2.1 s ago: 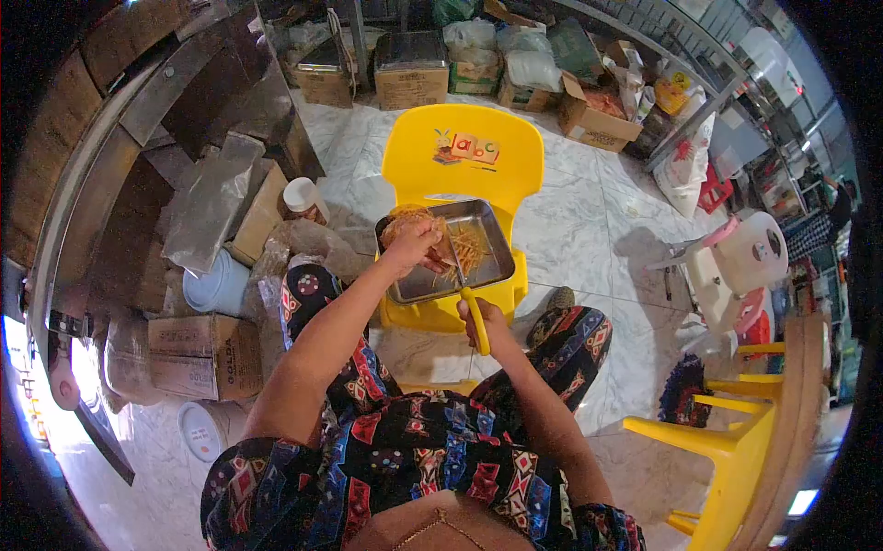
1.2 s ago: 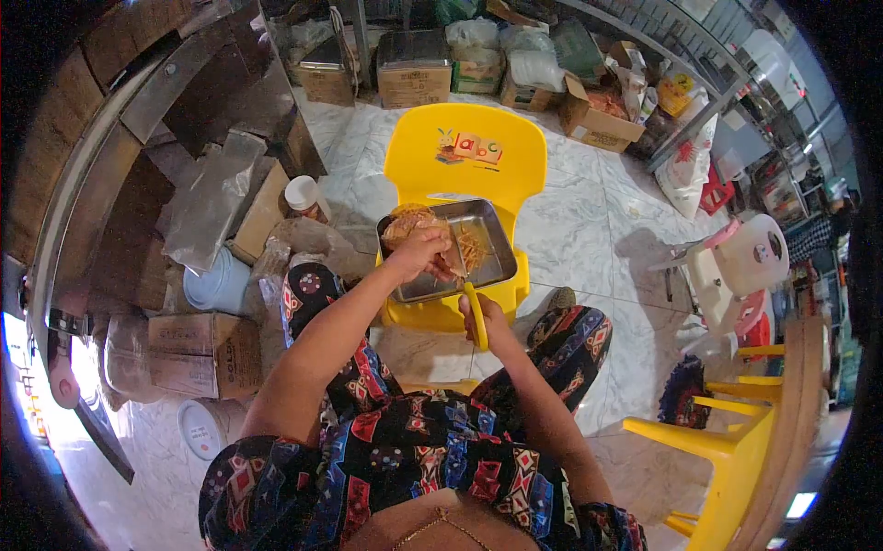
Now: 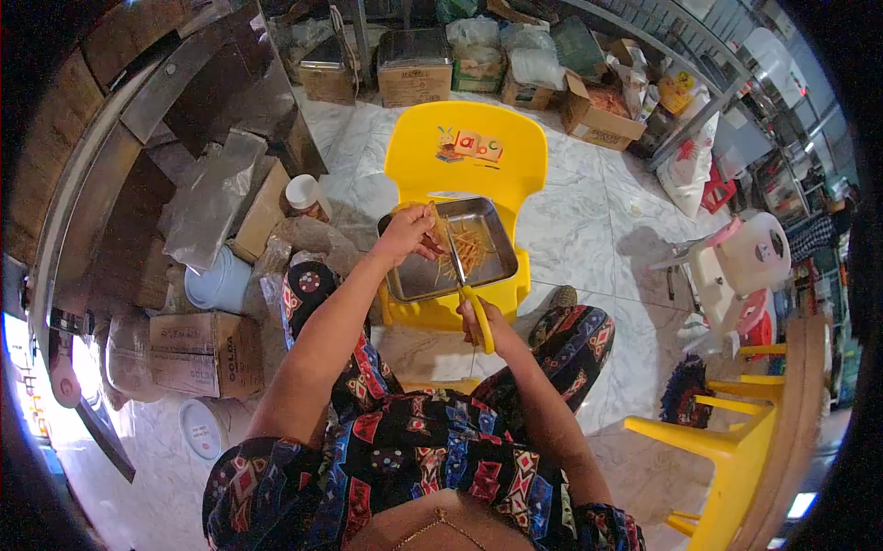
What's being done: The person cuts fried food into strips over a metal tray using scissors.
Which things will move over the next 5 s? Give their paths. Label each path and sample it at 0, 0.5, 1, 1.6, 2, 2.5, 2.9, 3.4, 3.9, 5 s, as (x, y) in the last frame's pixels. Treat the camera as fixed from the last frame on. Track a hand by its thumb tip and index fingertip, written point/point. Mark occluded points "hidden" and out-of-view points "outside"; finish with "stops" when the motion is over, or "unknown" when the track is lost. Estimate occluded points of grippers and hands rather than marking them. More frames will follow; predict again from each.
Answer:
flat piece of fried food: (436, 229) (435, 229) (438, 236) (447, 254) (453, 262) (457, 272) (443, 241) (435, 232) (435, 231) (448, 252)
left hand: (432, 217)/(435, 222) (432, 220)/(438, 221) (441, 232)/(446, 234) (448, 244)/(451, 250) (452, 251)/(456, 254) (456, 258)/(458, 263) (440, 229)/(443, 236) (432, 219)/(436, 225) (433, 221)/(439, 227) (447, 241)/(451, 251)

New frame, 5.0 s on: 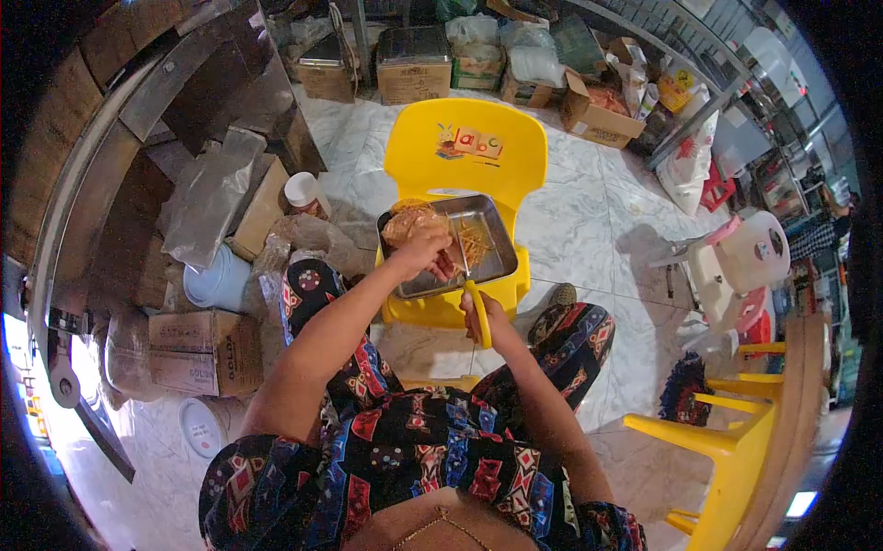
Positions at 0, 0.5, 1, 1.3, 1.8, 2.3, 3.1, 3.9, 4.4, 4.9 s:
flat piece of fried food: (450, 249) (454, 255) (458, 259) (441, 228) (438, 226) (438, 227) (452, 254) (461, 274) (441, 230) (439, 230)
left hand: (448, 238)/(452, 247) (451, 242)/(454, 251) (456, 248)/(456, 258) (435, 222)/(440, 226) (436, 224)/(445, 223) (440, 228)/(448, 227) (451, 247)/(454, 250) (459, 269)/(459, 272) (438, 225)/(444, 225) (440, 229)/(445, 229)

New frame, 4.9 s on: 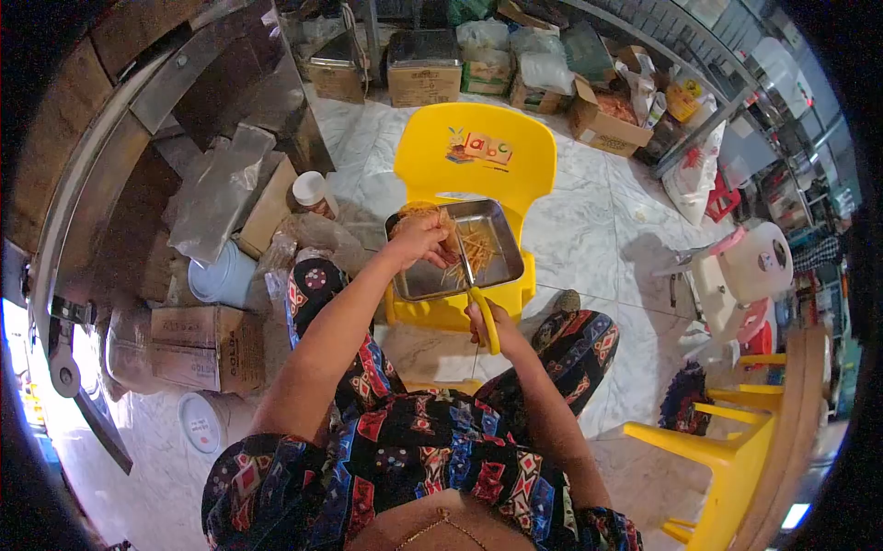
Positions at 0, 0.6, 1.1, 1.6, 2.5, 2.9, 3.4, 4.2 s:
yellow-handled scissors: (475, 289) (477, 305) (463, 297) (463, 298) (476, 286) (478, 293) (479, 285) (450, 300)
flat piece of fried food: (447, 233) (438, 227) (424, 224) (421, 227) (450, 230) (461, 231) (462, 247) (443, 224)
left hand: (449, 232)/(453, 232) (444, 233)/(447, 227) (435, 239)/(441, 232) (435, 236)/(441, 230) (455, 242)/(454, 239) (461, 239)/(465, 236) (460, 252)/(462, 249) (449, 233)/(450, 229)
right hand: (469, 306)/(467, 310) (475, 302)/(473, 316) (462, 305)/(463, 313) (464, 301)/(462, 312) (497, 288)/(480, 297) (484, 294)/(477, 306) (487, 289)/(477, 297) (445, 314)/(446, 300)

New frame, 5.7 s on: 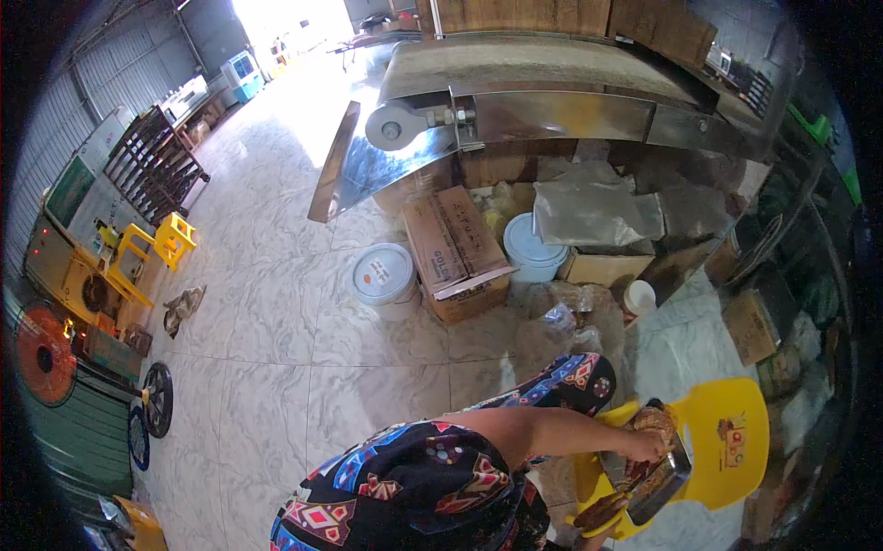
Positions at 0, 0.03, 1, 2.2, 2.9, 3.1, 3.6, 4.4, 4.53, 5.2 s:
flat piece of fried food: (655, 457) (655, 458) (652, 464) (661, 457) (655, 461) (656, 462) (661, 458) (653, 473) stops
right hand: (607, 490)/(618, 487) (607, 490)/(618, 488) (607, 493)/(614, 486) (618, 505)/(605, 503) (617, 503)/(603, 506) stops

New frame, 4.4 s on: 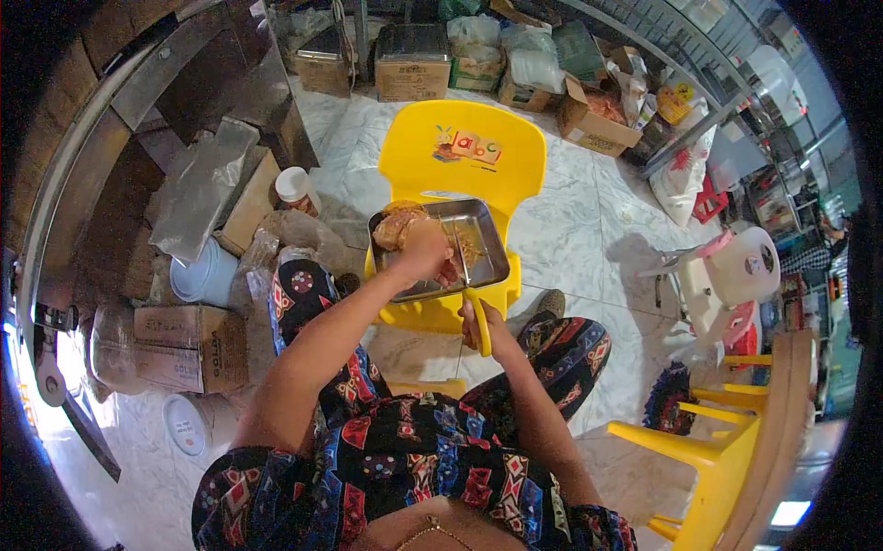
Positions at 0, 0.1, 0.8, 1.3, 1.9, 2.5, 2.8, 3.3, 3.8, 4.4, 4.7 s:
flat piece of fried food: (450, 255) (452, 256) (447, 253) (449, 257) (437, 234) (436, 233) (438, 234) (434, 233) (438, 240) (444, 245) (448, 251)
left hand: (450, 251)/(451, 256) (450, 250)/(452, 256) (446, 244)/(446, 251) (446, 246)/(447, 251) (437, 234)/(435, 228) (438, 234)/(433, 228) (439, 236)/(434, 229) (432, 229)/(433, 231) (438, 236)/(440, 241) (442, 241)/(443, 247) (447, 249)/(447, 255)

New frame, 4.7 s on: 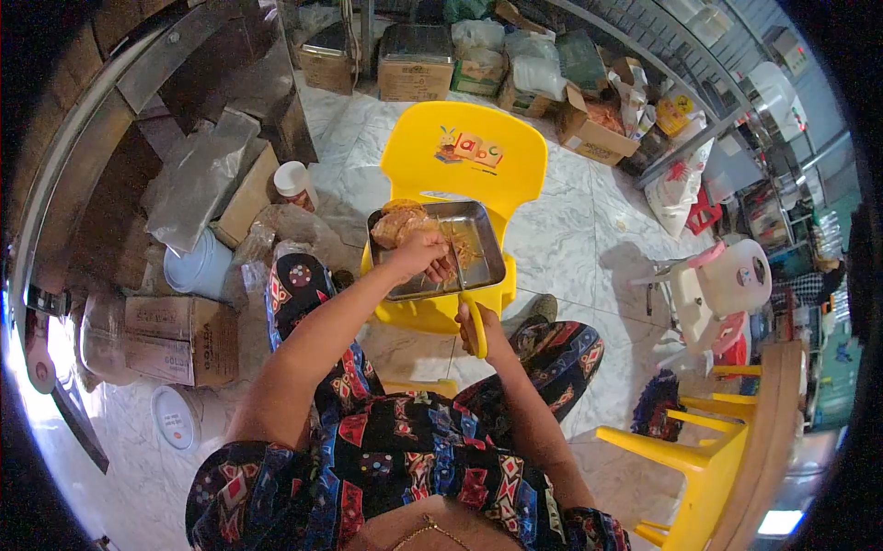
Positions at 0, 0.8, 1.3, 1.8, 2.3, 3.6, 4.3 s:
flat piece of fried food: (447, 251) (445, 246) (435, 235) (437, 238) (435, 240) (453, 261) (447, 252)
left hand: (446, 248)/(446, 254) (440, 242)/(440, 247) (432, 227)/(433, 234) (436, 234)/(438, 239) (435, 235)/(438, 239) (451, 259)/(452, 265) (445, 247)/(446, 252)

